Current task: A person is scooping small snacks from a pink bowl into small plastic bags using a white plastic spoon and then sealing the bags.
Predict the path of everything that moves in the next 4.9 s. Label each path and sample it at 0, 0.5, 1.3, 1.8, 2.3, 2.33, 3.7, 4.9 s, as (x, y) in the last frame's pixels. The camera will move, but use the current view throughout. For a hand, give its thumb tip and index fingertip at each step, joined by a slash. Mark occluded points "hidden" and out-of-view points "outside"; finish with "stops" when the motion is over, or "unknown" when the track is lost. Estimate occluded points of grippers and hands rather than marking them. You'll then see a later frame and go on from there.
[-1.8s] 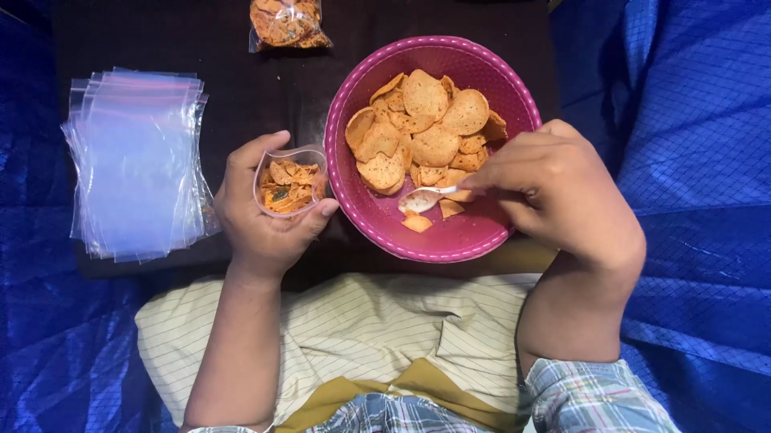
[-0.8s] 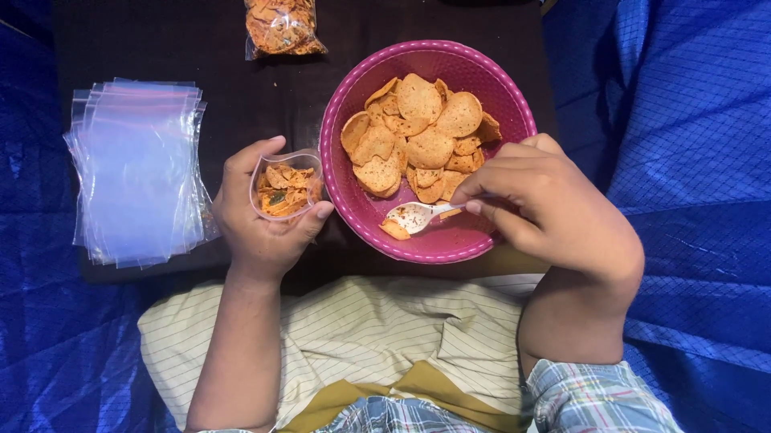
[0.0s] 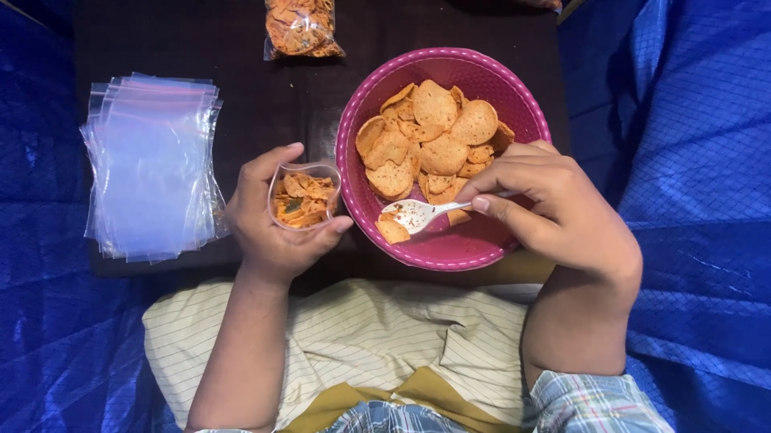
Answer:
white plastic spoon: (449, 207) (453, 204) (427, 197) (517, 236) (509, 243) (510, 243) (495, 246) (507, 183)
small zip bag of snacks: (304, 200) (312, 204) (309, 202) (275, 214) (314, 206) (314, 207) (314, 220) (305, 199)
left hand: (354, 215)/(292, 150) (367, 226)/(303, 147) (356, 222)/(292, 161) (323, 217)/(257, 184) (352, 218)/(293, 175) (350, 220)/(293, 175) (345, 266)/(316, 170) (328, 204)/(320, 158)
right hand: (481, 207)/(466, 205) (486, 201)/(469, 200) (454, 220)/(459, 211) (533, 238)/(554, 241) (525, 253)/(541, 243) (526, 254)/(541, 244) (512, 255)/(514, 238) (557, 192)/(546, 177)

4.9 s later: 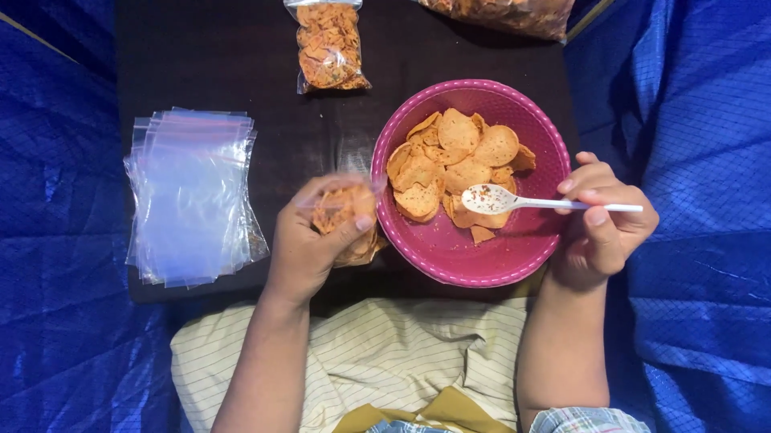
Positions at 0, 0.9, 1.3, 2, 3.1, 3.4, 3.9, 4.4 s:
white plastic spoon: (542, 203) (554, 197) (561, 198) (570, 216) (547, 211) (533, 218) (515, 214) (505, 223)
small zip bag of snacks: (347, 220) (353, 224) (356, 221) (358, 218) (356, 205) (349, 207) stops
left hand: (370, 225)/(360, 181) (344, 201)/(353, 185) (337, 192)/(344, 185) (322, 189)/(330, 178) (393, 232)/(342, 150) (380, 255)/(340, 153) (356, 233)/(324, 141) (356, 234)/(333, 145)
right hand: (593, 212)/(581, 197) (608, 200)/(598, 190) (612, 201)/(605, 192) (609, 224)/(590, 203) (572, 201)/(555, 201) (552, 210)/(545, 208) (539, 209)/(537, 204) (527, 222)/(526, 214)

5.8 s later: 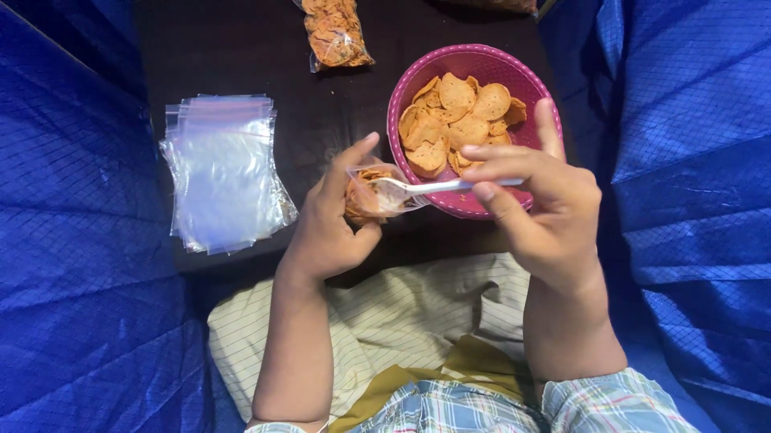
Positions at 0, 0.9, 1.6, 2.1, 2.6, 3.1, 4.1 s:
white plastic spoon: (443, 186) (499, 215) (508, 227) stops
small zip bag of snacks: (376, 195) (359, 212) (404, 306) (449, 347) (466, 410) (473, 319) (479, 265)
left hand: (368, 226)/(373, 141) (381, 236)/(333, 156) (432, 328)/(385, 258) (468, 364)/(434, 292) (497, 418)/(443, 323) (488, 344)/(457, 288) (506, 305)/(469, 228)
right hand: (476, 190)/(476, 180) (520, 212)/(522, 197) (464, 354)/(461, 320) (483, 346)/(490, 331) (517, 412)/(523, 414) (546, 296)/(544, 300) (509, 223)/(505, 219)

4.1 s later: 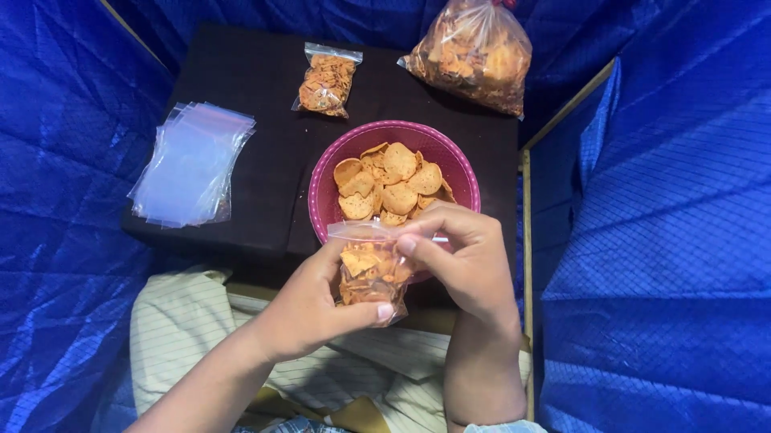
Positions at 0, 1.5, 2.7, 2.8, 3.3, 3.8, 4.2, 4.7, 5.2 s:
small zip bag of snacks: (372, 272) (393, 293) (390, 300) (391, 302) (395, 303) (392, 307) (389, 301) (404, 310) (404, 308)
left hand: (380, 315)/(382, 245) (389, 271)/(392, 266) (367, 282)/(367, 277) (357, 288)/(354, 285) (365, 295)/(364, 289) (367, 303)/(367, 301) (357, 302)/(354, 300) (375, 302)/(376, 297) (387, 291)/(381, 286)
right hand: (406, 244)/(405, 241) (406, 271)/(405, 266) (401, 284)/(401, 285) (403, 290)/(408, 289) (410, 296)/(415, 294) (407, 298)/(411, 294) (421, 294)/(427, 289) (427, 294)/(434, 295) (424, 291)/(428, 292)

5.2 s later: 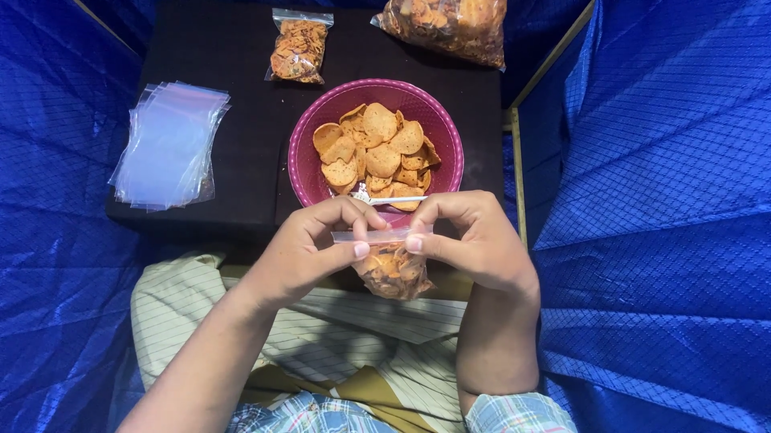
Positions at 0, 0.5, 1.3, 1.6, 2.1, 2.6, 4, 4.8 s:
small zip bag of snacks: (389, 265) (389, 287) (347, 257) (297, 274) (281, 214) (282, 214) (299, 187) (298, 195)
pink bowl of snacks: (375, 155) (375, 155) (375, 155) (375, 155) (369, 121) (412, 109) (431, 120) (431, 120)
left hand: (370, 250)/(365, 247) (367, 274)/(363, 272) (326, 234)/(330, 229) (282, 228)/(284, 231) (265, 172)/(265, 175) (273, 172)/(271, 177) (291, 151)/(292, 162) (265, 153)/(267, 161)
right hand: (407, 246)/(411, 247) (409, 261)/(417, 271) (359, 232)/(360, 231) (318, 232)/(307, 212) (323, 228)/(303, 188) (436, 216)/(405, 191) (317, 167)/(318, 170) (320, 173)/(324, 169)

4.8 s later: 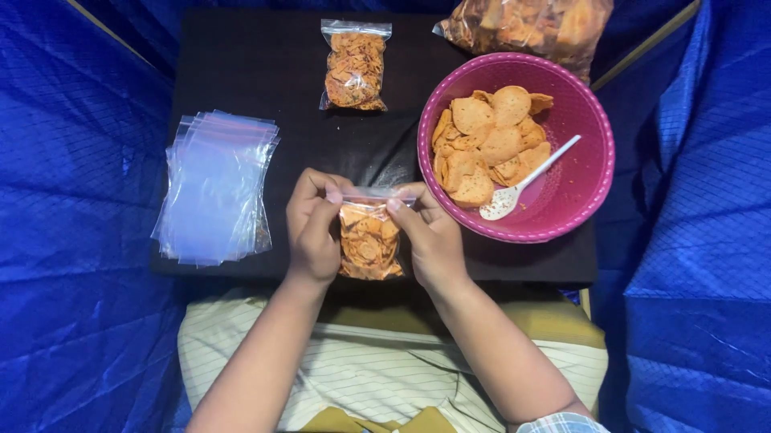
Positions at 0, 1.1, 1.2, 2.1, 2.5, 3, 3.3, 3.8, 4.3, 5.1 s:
small zip bag of snacks: (370, 236) (363, 231) (362, 231) (366, 234) (366, 233) (366, 232) (365, 232) (366, 232) (366, 231) (345, 214)
left hand: (336, 193)/(336, 200) (323, 190)/(320, 194) (323, 190)/(320, 193) (350, 195)/(356, 194) (352, 193)/(354, 197) (353, 191)/(354, 197) (353, 192)/(351, 201) (346, 189)/(348, 202) (334, 188)/(353, 197) (300, 175)/(323, 178)
right hand: (391, 208)/(392, 201) (397, 196)/(392, 194) (395, 195)/(391, 192) (386, 201)/(382, 190) (386, 201)/(382, 187) (383, 202)/(382, 190) (383, 201)/(383, 191) (387, 199)/(385, 191) (393, 194)/(389, 186) (346, 265)/(371, 170)

